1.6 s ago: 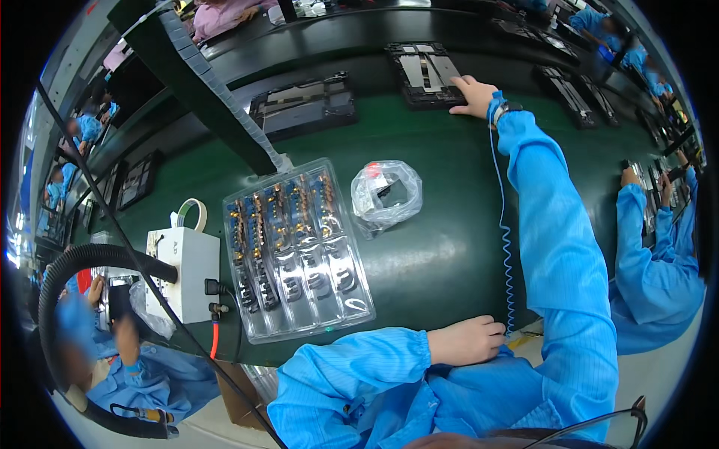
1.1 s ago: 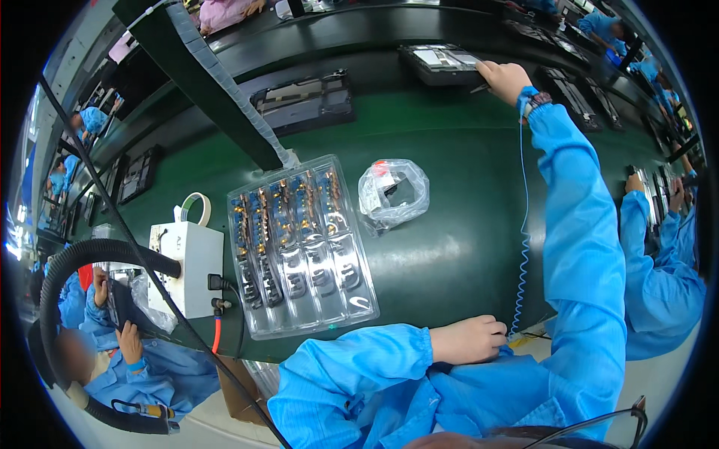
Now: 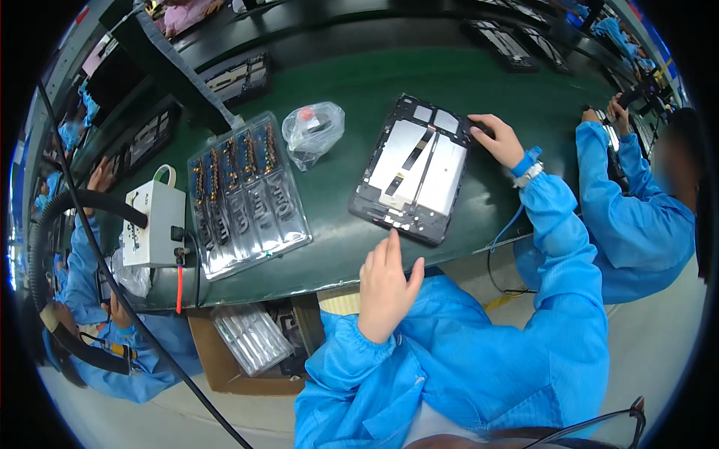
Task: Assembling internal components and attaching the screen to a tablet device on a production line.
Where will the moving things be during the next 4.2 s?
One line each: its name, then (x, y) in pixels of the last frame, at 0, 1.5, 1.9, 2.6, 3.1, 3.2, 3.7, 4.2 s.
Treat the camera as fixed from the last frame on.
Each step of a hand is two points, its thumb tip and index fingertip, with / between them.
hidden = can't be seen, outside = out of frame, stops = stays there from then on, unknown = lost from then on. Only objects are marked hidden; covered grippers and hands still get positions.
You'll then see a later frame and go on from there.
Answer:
open tablet assembly: (413, 168) (377, 204) stops
black tweezers: (481, 127) (342, 109) (340, 118) (325, 117) (327, 119) (328, 117) (402, 111) (416, 138)
tiny black component: hidden hidden hidden hidden hidden hidden (352, 124) (365, 147)
left hand: (416, 262)/(391, 234) (347, 169)/(333, 146) (347, 169)/(331, 147) (338, 167)/(326, 147) (338, 166)/(327, 146) (336, 165)/(325, 146) (354, 131)/(346, 123) (362, 156)/(365, 146)
right hand: (475, 133)/(473, 119) (324, 124)/(319, 117) (326, 133)/(323, 127) (316, 131)/(312, 123) (318, 134)/(316, 128) (316, 130)/(315, 124) (381, 116)/(369, 109) (398, 141)/(386, 132)

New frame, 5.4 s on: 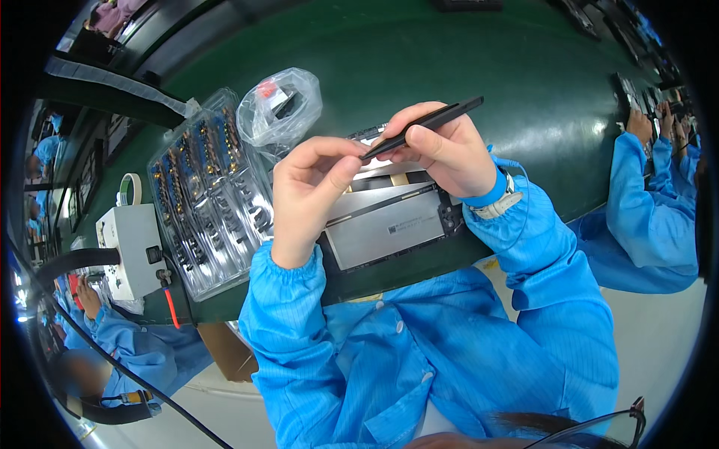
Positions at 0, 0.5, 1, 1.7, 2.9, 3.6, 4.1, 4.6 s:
black tweezers: (424, 126) (421, 129) (450, 139) (272, 330) (417, 331) (413, 118) stops
tiny black component: (363, 157) (358, 157) hidden hidden hidden (360, 134) (365, 132) (354, 137)
left hand: (355, 162)/(359, 148) (353, 163)/(356, 149) (336, 153)/(348, 130) (193, 338)/(186, 324) (224, 321)/(217, 289) (354, 156)/(351, 137) (353, 158)/(353, 128) (355, 157)/(343, 119)
right hand: (408, 131)/(385, 125) (409, 135)/(382, 126) (439, 146)/(417, 147) (258, 336)/(252, 342) (381, 342)/(355, 329) (385, 133)/(376, 125) stops

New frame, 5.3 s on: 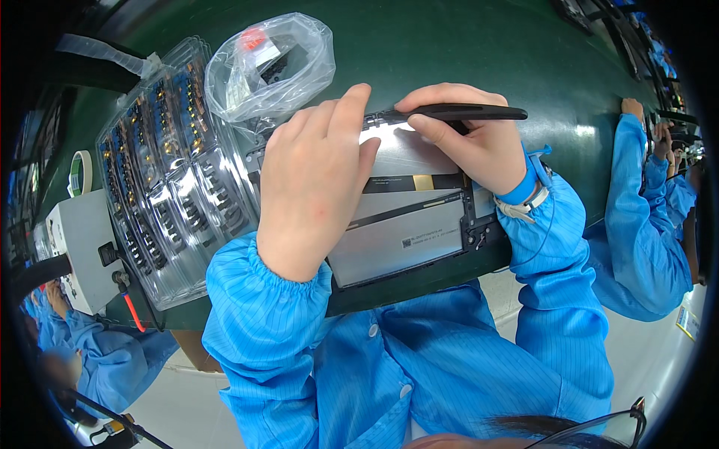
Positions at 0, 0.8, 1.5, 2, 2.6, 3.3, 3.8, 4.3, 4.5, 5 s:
black tweezers: (455, 113) (526, 246) (519, 293) (434, 259) (449, 337) (450, 319) (431, 329) (467, 341) (445, 350) (425, 357)
small circuit board with black flex cable: hidden hidden hidden (323, 310) (404, 313) (389, 284) (369, 305) (399, 322) (382, 328) (358, 338)
thin yellowish backing strip: hidden hidden hidden hidden (414, 292) (198, 347) hidden hidden hidden hidden
left hand: (365, 141)/(360, 93) (260, 218)/(232, 171) (134, 107)/(129, 107) (299, 350)/(315, 353) (379, 335)/(390, 337) (199, 356)/(196, 355) (266, 328)/(232, 313) (381, 338)/(381, 343) (372, 341)/(369, 347) (341, 340)/(336, 347)
right hand: (412, 123)/(403, 108) (492, 208)/(494, 201) (482, 264)/(477, 257) (368, 291)/(326, 280) (399, 332)/(387, 313) (403, 310)/(389, 301) (379, 332)/(362, 319) (403, 330)/(400, 323) (384, 331)/(382, 335) (370, 329)/(366, 338)

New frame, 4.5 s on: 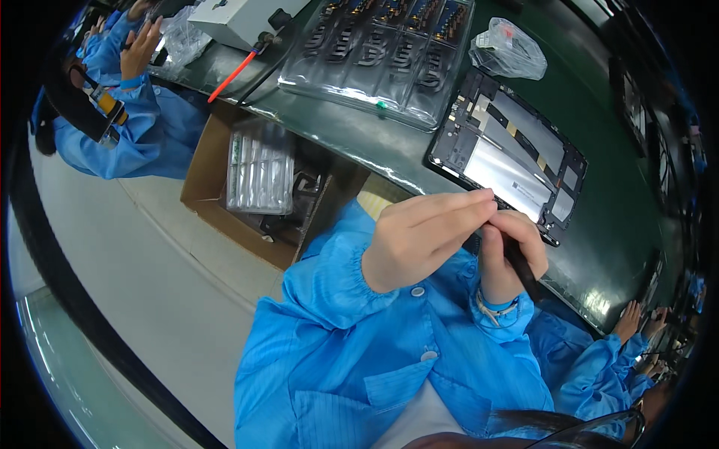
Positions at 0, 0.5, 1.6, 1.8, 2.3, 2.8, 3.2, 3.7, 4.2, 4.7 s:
black tweezers: (518, 262) (493, 267) (605, 236) (560, 141) (533, 159) (525, 152) (592, 193) (609, 192) (572, 175) (584, 167)
small circuit board with black flex cable: (494, 207) (463, 210) (586, 198) (552, 119) (537, 117) (544, 125) (568, 161) (576, 160) (567, 156) (568, 151)
left hand: (470, 221)/(486, 207) (446, 204)/(456, 195) (391, 107)/(415, 88) (523, 107)/(547, 91) (523, 110)/(546, 95) (520, 118)/(550, 103) (517, 128)/(551, 116) (508, 127)/(533, 125) (522, 130)/(529, 128) (530, 137)/(534, 142)
right hand: (477, 224)/(487, 215) (460, 221)/(471, 212) (581, 206)/(588, 197) (558, 134)/(560, 125) (540, 139)/(544, 128) (530, 147)/(538, 129) (581, 184)/(585, 166) (585, 177)/(589, 166) (574, 180)/(580, 160) (579, 160)/(582, 152)

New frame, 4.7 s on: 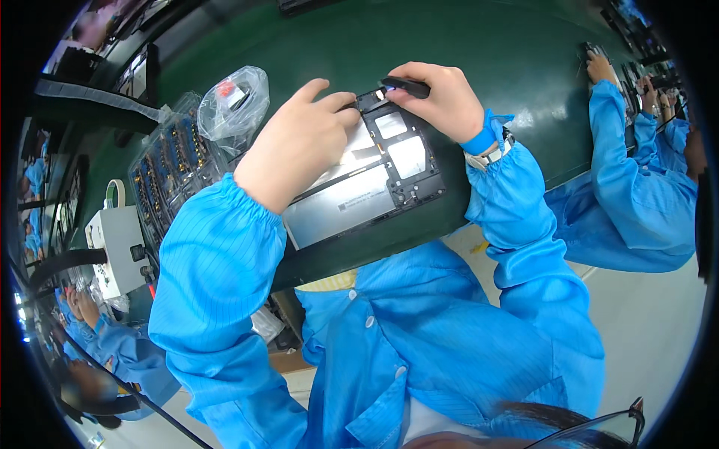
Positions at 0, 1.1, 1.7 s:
open tablet assembly: (337, 174) (332, 186) (409, 207)
black tweezers: (407, 86) (339, 139) hidden
left hand: (326, 141)/(338, 136) (348, 215)/(344, 192) (440, 256)/(474, 235)
right hand: (394, 90)/(392, 76) (358, 131)/(318, 119) (526, 138)/(527, 68)

